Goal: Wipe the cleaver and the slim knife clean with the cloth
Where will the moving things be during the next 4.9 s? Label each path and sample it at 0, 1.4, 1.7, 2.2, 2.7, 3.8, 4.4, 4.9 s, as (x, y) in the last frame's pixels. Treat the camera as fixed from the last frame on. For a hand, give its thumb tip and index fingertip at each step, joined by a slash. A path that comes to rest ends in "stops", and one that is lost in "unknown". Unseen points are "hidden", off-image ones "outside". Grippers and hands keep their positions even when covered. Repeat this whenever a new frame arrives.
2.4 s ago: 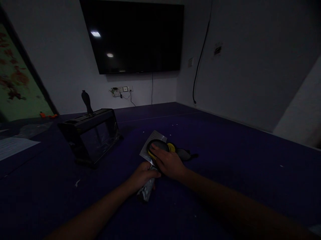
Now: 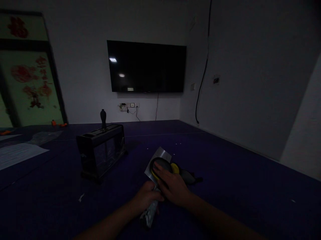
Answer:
right hand: (160, 184)/(152, 169) (162, 188)/(150, 179) (163, 185)/(150, 176) stops

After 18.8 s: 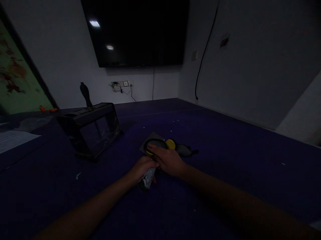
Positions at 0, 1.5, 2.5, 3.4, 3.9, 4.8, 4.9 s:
round grey and yellow cloth: (155, 148) (159, 149) (156, 147) (162, 143) stops
left hand: (158, 164)/(156, 169) (157, 168)/(156, 171) (157, 174)/(158, 173) (155, 176)/(161, 173) (154, 175)/(161, 172) (160, 168)/(160, 167) (160, 170)/(161, 163)
right hand: (156, 158)/(147, 149) (160, 158)/(150, 150) (157, 158)/(145, 150) (162, 151)/(153, 141) (162, 154)/(153, 145) (165, 150)/(154, 139) (165, 150)/(153, 142)

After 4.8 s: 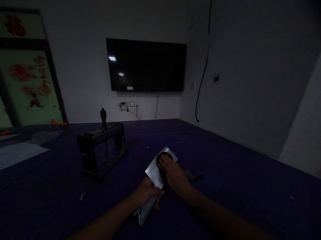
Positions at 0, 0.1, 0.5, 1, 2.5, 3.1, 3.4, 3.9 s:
round grey and yellow cloth: (165, 163) (164, 164) (168, 160) (166, 163) (171, 160) (173, 158) (172, 160) (173, 158)
left hand: (165, 194)/(164, 192) (164, 196)/(165, 187) (163, 199)/(166, 189) (163, 199)/(166, 187) (164, 200)/(167, 188) (164, 202)/(167, 193) (162, 199)/(165, 189) (164, 203)/(169, 193)
right hand: (169, 173)/(158, 161) (169, 173)/(157, 164) (172, 171)/(160, 157) (171, 171)/(158, 163) (172, 165)/(166, 155) (173, 162)/(168, 151) (172, 164)/(166, 155) (171, 163)/(167, 152)

